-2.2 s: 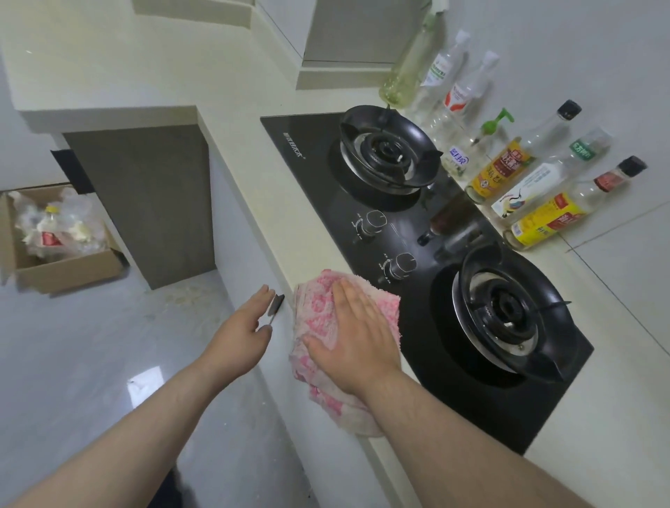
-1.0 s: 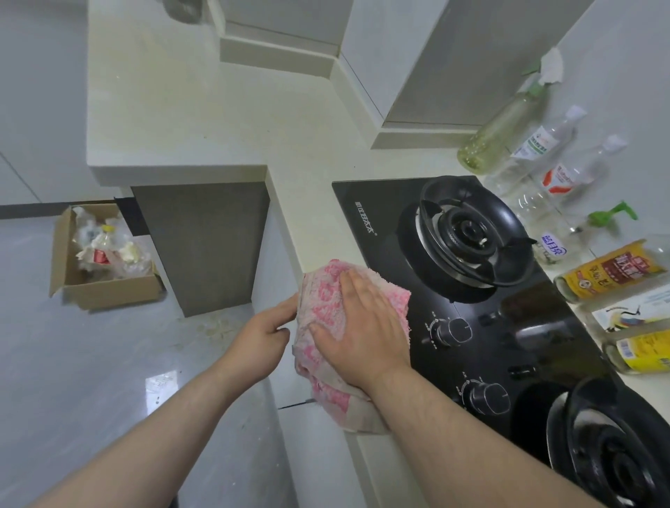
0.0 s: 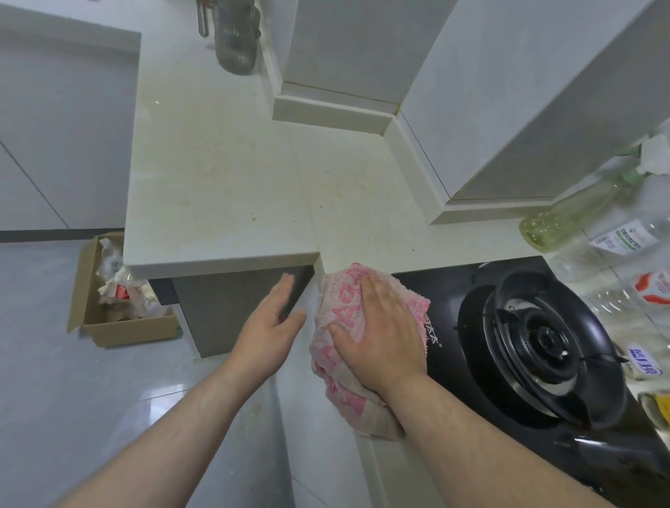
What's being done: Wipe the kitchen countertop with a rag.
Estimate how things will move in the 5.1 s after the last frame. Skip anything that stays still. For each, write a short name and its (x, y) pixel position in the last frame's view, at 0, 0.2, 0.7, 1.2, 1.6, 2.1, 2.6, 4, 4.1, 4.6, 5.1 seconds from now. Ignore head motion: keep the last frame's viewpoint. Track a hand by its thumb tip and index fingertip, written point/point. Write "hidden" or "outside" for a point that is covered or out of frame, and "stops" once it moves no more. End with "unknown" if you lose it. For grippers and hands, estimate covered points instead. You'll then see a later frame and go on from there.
pink and white rag: (364, 344) (357, 324) (353, 285) (353, 252) (350, 204) (347, 186) (347, 190) (355, 165) (355, 164) (376, 216) (361, 180)
left hand: (299, 310)/(289, 272) (302, 296)/(293, 262) (314, 289)/(310, 261) (326, 283)/(321, 256) (328, 284)/(317, 255) (335, 257)/(344, 251) (319, 39)/outside outside outside outside outside
right hand: (335, 320)/(367, 269) (330, 300)/(361, 252) (326, 262)/(358, 224) (330, 222)/(363, 196) (331, 173)/(361, 156) (327, 160)/(358, 147) (321, 167)/(357, 146) (339, 142)/(370, 124) (340, 142)/(371, 123) (362, 198)/(401, 172) (347, 157)/(384, 139)

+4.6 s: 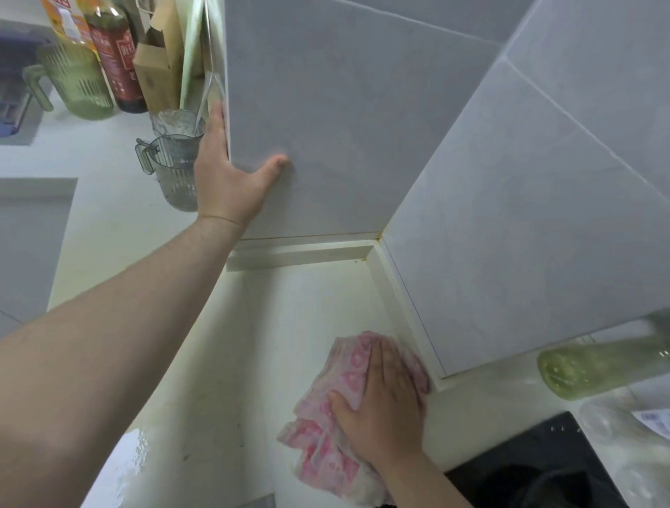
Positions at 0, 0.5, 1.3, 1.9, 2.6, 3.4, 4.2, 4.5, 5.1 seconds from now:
pink and white rag: (351, 414) (335, 341) (340, 375) (372, 458) (424, 446) (339, 490) (281, 469) (264, 445) (230, 337)
left hand: (284, 146)/(222, 106) (280, 143)/(225, 111) (284, 144)/(222, 107) (380, 266)/(342, 207) (526, 357)/(479, 253) (369, 382)/(350, 318) outside/(29, 502) (2, 472)/(18, 438) (10, 433)/(17, 403)
right hand: (332, 388)/(383, 335) (316, 316)/(362, 280) (319, 347)/(374, 309) (358, 433)/(426, 401) (413, 417)/(471, 388) (313, 461)/(376, 403) (243, 454)/(264, 387) (225, 426)/(254, 362) (194, 316)/(224, 273)

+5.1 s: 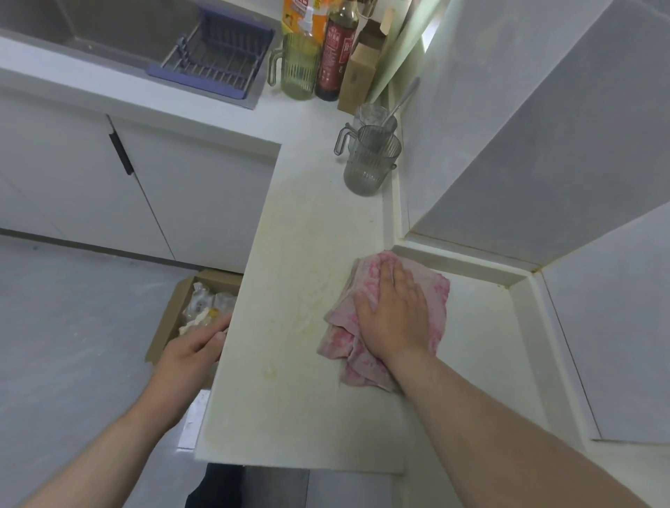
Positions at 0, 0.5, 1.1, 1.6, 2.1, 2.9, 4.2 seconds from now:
pink and white rag: (383, 317) (379, 343) (370, 448) (348, 376) (347, 321) (341, 346) (259, 391)
left hand: (226, 331)/(247, 310) (225, 330)/(243, 315) (216, 357)/(235, 335) (222, 349)/(240, 326) (228, 326)/(245, 303) (220, 350)/(237, 327) (207, 441)/(221, 352)
right hand: (361, 288)/(389, 259) (356, 318)/(379, 280) (336, 438)/(363, 370) (316, 348)/(344, 303) (320, 293)/(345, 257) (312, 320)/(338, 278) (225, 360)/(263, 308)

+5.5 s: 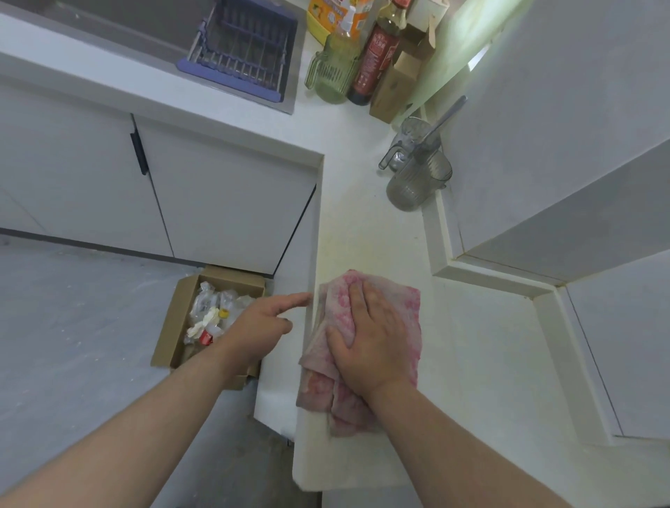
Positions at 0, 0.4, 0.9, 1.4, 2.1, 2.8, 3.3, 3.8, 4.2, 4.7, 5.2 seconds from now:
pink and white rag: (359, 349) (370, 288) (370, 248) (352, 310) (346, 357) (352, 242) (353, 212) (354, 284) (352, 378) (335, 462) outside
left hand: (285, 327)/(311, 292) (307, 311)/(315, 266) (309, 308)/(317, 266) (292, 334)/(317, 306) (282, 328)/(305, 294) (313, 270)/(325, 244) (315, 277)/(317, 245) (304, 328)/(322, 311) (264, 370)/(277, 342) (210, 442)/(243, 432) outside/(214, 497)
right hand: (333, 320)/(356, 276) (346, 266)/(363, 230) (347, 228)/(362, 197) (324, 293)/(342, 250) (311, 332)/(337, 281) (323, 222)/(341, 187) (324, 195)/(341, 167) (327, 266)/(343, 227) (318, 349)/(336, 302) (306, 443)/(308, 402) outside/(331, 489)

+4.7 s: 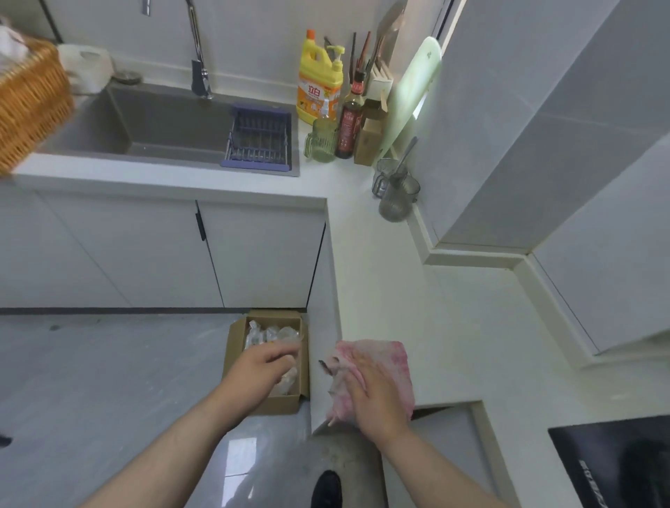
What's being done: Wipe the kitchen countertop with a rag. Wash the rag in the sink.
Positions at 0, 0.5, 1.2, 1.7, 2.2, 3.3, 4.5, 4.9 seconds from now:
pink and white rag: (368, 381) (348, 360) (238, 313) (18, 253) outside (106, 52) (137, 64) (142, 63)
chrome faucet lever handle: (198, 79) (198, 79) (198, 79) (198, 79) (198, 79) (198, 79) (190, 51) (180, 41)
left hand: (290, 358)/(307, 346) (286, 346)/(300, 350) (161, 268)/(177, 243) outside outside (103, 41)/(106, 38) (130, 49)/(136, 58) (135, 47)/(142, 53)
right hand: (346, 369)/(344, 350) (398, 308)/(342, 301) (299, 232)/(215, 265) (51, 193)/outside outside (186, 56)/(190, 59) (191, 59)/(193, 58) (162, 50)/(149, 62)

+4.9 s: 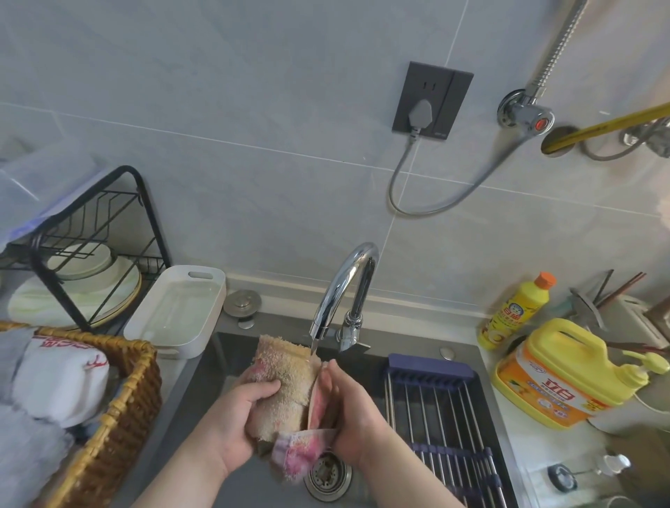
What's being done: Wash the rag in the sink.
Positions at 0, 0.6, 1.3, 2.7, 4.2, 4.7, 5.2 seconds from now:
pink and white rag: (290, 403) (318, 404) (305, 400) (315, 416) (318, 369) (315, 384) (300, 374)
left hand: (287, 389)/(290, 368) (298, 371)/(302, 363) (280, 337)/(284, 361) (299, 338)/(308, 359) (290, 350)/(289, 340) (298, 351)/(287, 358) (290, 398)/(267, 358)
right hand: (325, 363)/(297, 380) (344, 380)/(335, 373) (315, 368)/(320, 372) (324, 360)/(329, 380) (329, 371)/(325, 346) (320, 399)/(315, 370) (315, 367)/(314, 350)

